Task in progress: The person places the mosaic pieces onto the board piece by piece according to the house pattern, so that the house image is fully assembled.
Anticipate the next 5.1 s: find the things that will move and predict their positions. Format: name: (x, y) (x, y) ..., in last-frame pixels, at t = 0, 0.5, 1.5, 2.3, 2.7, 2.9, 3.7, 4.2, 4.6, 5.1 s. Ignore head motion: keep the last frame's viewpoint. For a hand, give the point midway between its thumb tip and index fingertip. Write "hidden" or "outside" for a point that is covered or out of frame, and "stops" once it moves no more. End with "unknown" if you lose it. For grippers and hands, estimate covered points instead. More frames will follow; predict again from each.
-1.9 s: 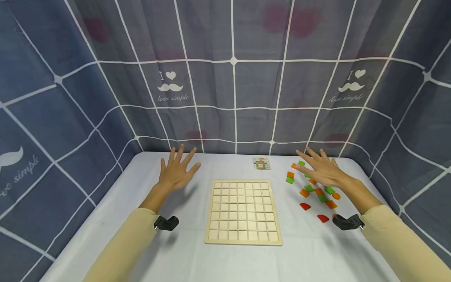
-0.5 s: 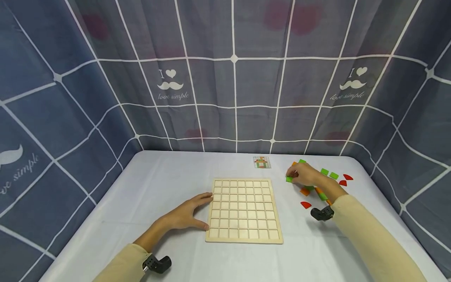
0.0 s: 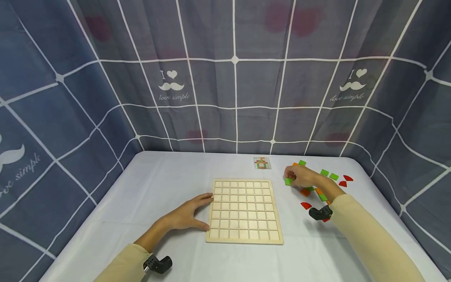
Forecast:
green square tile: (288, 182) (279, 184) (250, 203) (225, 229) (223, 233) stops
right hand: (289, 184) (279, 186) (250, 205) (223, 231) (222, 234) (223, 234) (237, 228) (256, 221) (277, 203) (307, 194)

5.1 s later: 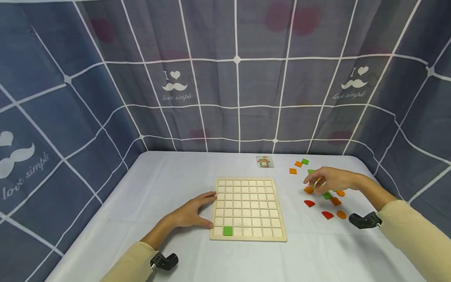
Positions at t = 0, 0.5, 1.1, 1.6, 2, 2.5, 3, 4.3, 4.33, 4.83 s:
green square tile: (328, 196) (328, 196) (325, 195) (314, 192) (296, 191) (270, 197) (244, 214) (228, 220) stops
right hand: (310, 192) (330, 198) (327, 197) (316, 193) (298, 193) (271, 199) (245, 215) (227, 222) (227, 222) (233, 218)

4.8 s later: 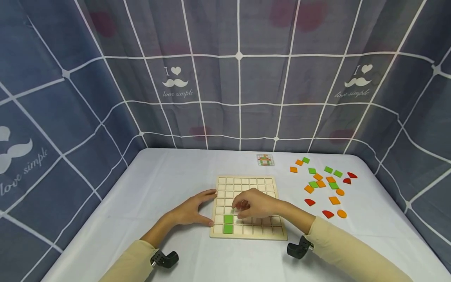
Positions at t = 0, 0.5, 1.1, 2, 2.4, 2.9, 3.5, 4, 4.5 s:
green square tile: (314, 184) (314, 184) (314, 184) (313, 184) (313, 183) (308, 184) (284, 186) (258, 194) (231, 205)
right hand: (234, 217) (251, 206) (284, 179) (313, 184) (313, 187) (307, 185) (282, 187) (256, 194) (230, 205)

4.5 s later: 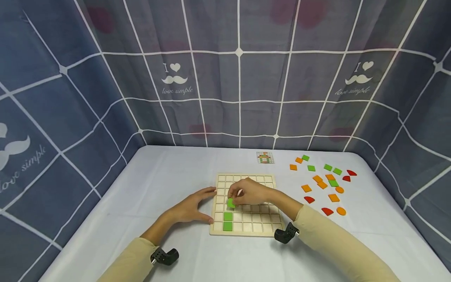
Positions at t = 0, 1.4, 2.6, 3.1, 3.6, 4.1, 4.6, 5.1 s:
orange square tile: (307, 188) (307, 188) (307, 189) (307, 189) (301, 188) (282, 194) (263, 210) (240, 224)
right hand: (230, 203) (243, 202) (306, 190) (307, 192) (301, 190) (282, 196) (262, 212) (238, 225)

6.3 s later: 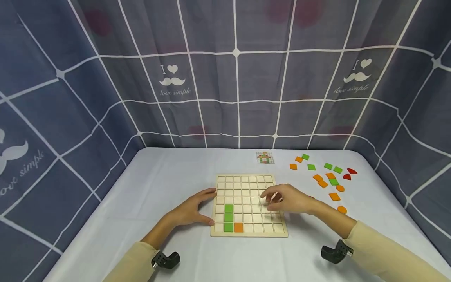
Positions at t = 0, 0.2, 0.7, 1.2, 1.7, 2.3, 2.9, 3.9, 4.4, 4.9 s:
orange square tile: (334, 197) (334, 197) (334, 197) (334, 197) (323, 193) (302, 195) (270, 212) (248, 228) stops
right hand: (264, 206) (278, 196) (322, 191) (335, 200) (324, 196) (299, 195) (269, 214) (246, 230) (248, 231) (266, 217)

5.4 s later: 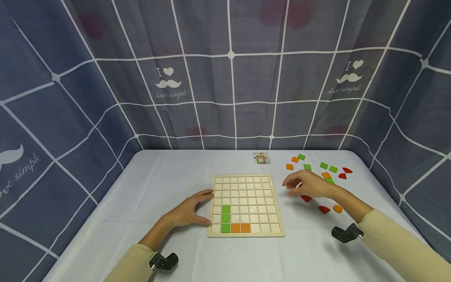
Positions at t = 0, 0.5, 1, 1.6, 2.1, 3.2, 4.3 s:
green square tile: (330, 181) (330, 181) (329, 181) (328, 182) (320, 181) (277, 199) (255, 227)
right hand: (286, 191) (320, 179) (331, 183) (330, 184) (322, 182) (280, 199) (255, 229)

